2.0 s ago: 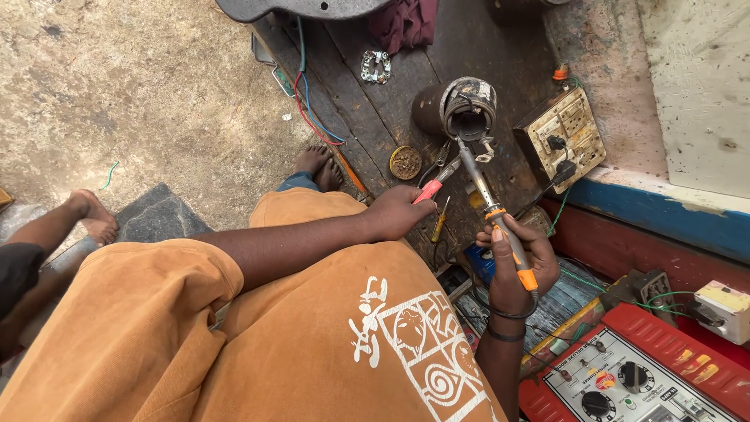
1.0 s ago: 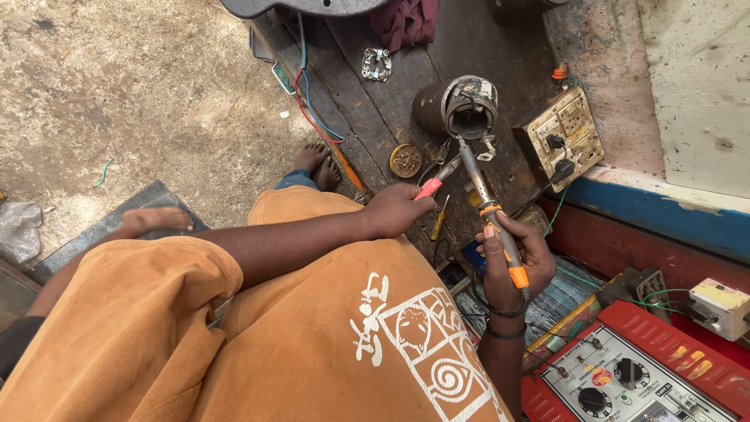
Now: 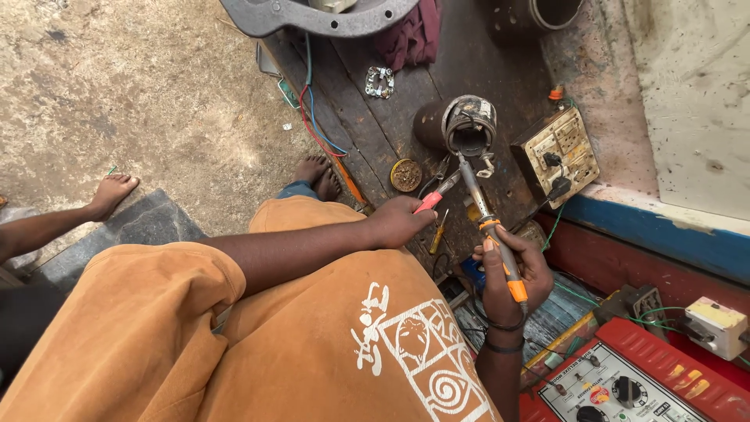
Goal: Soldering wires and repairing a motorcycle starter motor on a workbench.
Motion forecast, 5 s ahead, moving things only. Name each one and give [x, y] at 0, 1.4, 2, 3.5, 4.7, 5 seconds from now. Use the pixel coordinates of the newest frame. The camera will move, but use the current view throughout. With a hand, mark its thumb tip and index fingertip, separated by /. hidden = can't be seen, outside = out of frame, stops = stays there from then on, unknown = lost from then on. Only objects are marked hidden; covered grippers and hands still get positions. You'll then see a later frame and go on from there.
orange and grey soldering iron: [490, 224] [491, 229] [491, 229] [506, 222] stops
right hand: [493, 241]/[500, 230] [495, 247]/[502, 236] [494, 247]/[500, 236] [519, 237]/[521, 225] stops

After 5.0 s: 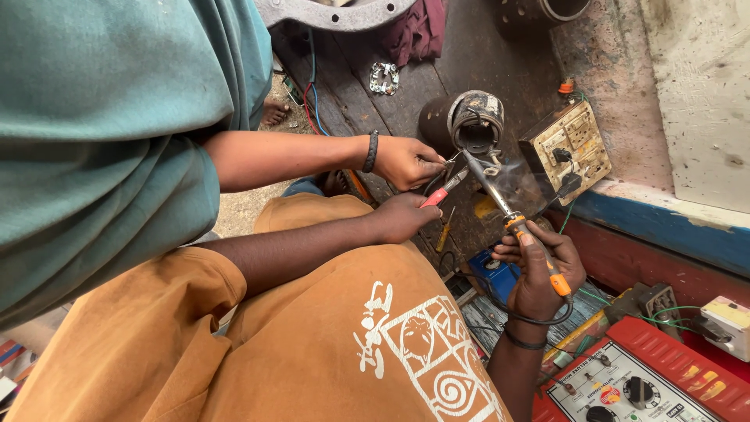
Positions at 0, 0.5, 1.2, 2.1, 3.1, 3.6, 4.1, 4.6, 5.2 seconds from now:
right hand: [530, 235]/[531, 223] [532, 236]/[532, 225] [532, 236]/[531, 225] [523, 236]/[528, 225] [522, 235]/[525, 224] [516, 234]/[520, 223] [511, 231]/[516, 222] stops

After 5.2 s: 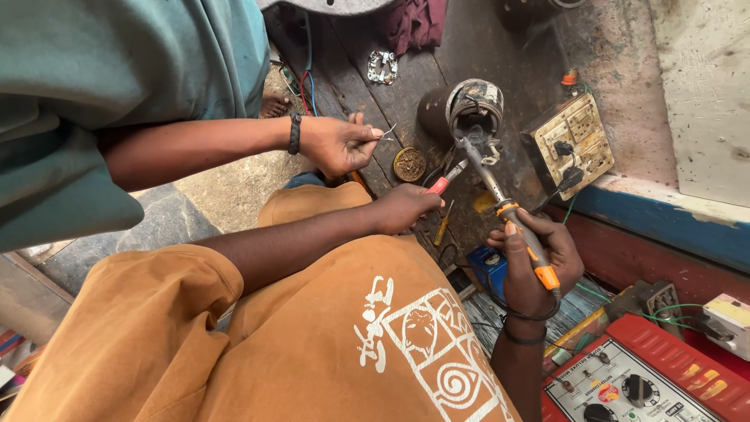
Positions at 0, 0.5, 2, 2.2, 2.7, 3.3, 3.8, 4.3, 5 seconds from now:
left hand: [442, 203]/[424, 215] [442, 202]/[427, 215] [444, 201]/[438, 212] [445, 201]/[435, 213] [446, 201]/[439, 211] [445, 199]/[438, 212] [445, 199]/[433, 209] [446, 199]/[436, 211] [445, 198]/[441, 208]
right hand: [516, 225]/[521, 214] [515, 224]/[519, 216] [524, 215]/[528, 200] stops

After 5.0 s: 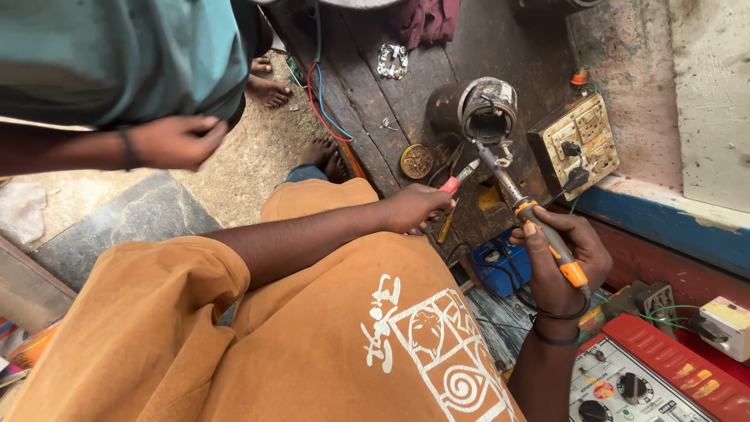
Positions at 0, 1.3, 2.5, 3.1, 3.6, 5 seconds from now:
orange and grey soldering iron: [525, 207] [526, 208] [527, 208] [527, 209] [525, 207] [600, 237]
right hand: [532, 223]/[538, 210] [532, 223]/[538, 210] [533, 224]/[538, 210] [533, 223]/[538, 210] [532, 222]/[537, 209] [622, 265]/[624, 254]

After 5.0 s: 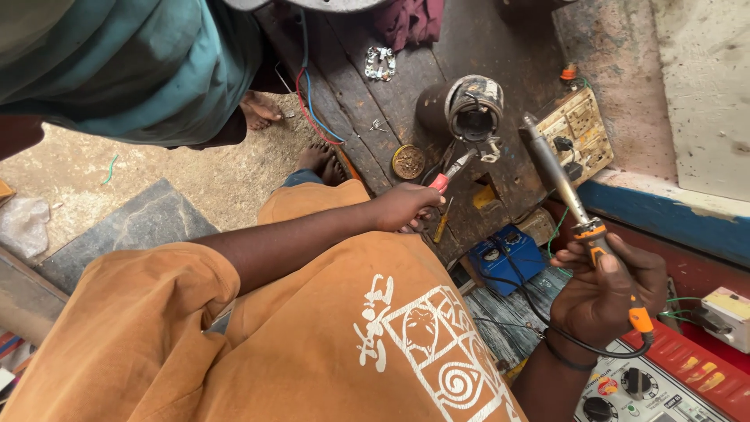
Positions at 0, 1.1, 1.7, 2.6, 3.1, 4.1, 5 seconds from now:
orange and grey soldering iron: [588, 229] [592, 236] [589, 239] [587, 253] [582, 254] [564, 254] [559, 257]
left hand: [441, 200]/[428, 208] [442, 197]/[422, 205] [439, 198]/[425, 202] [445, 198]/[445, 217] [447, 195]/[451, 214] [444, 202]/[433, 218] [450, 188]/[436, 206]
right hand: [612, 256]/[614, 245] [613, 262]/[614, 251] [608, 267]/[615, 254] [604, 276]/[607, 264] [598, 277]/[602, 266] [582, 275]/[585, 263] [576, 276]/[579, 265]

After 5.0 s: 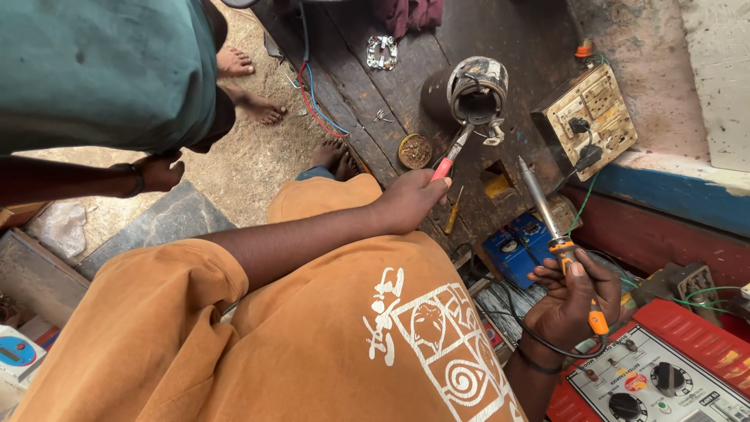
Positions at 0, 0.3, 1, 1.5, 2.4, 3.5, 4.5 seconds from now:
orange and grey soldering iron: [561, 246] [559, 244] [564, 246] [551, 172] [549, 121] [542, 120] [507, 120]
left hand: [448, 182]/[436, 200] [448, 178]/[438, 199] [445, 184]/[434, 203] [448, 195]/[433, 197] stops
right hand: [580, 265]/[584, 253] [579, 264]/[581, 253] [586, 270]/[587, 256] [581, 183]/[580, 176] [571, 111]/[562, 103] [560, 110]/[557, 104] [509, 116]/[513, 106]

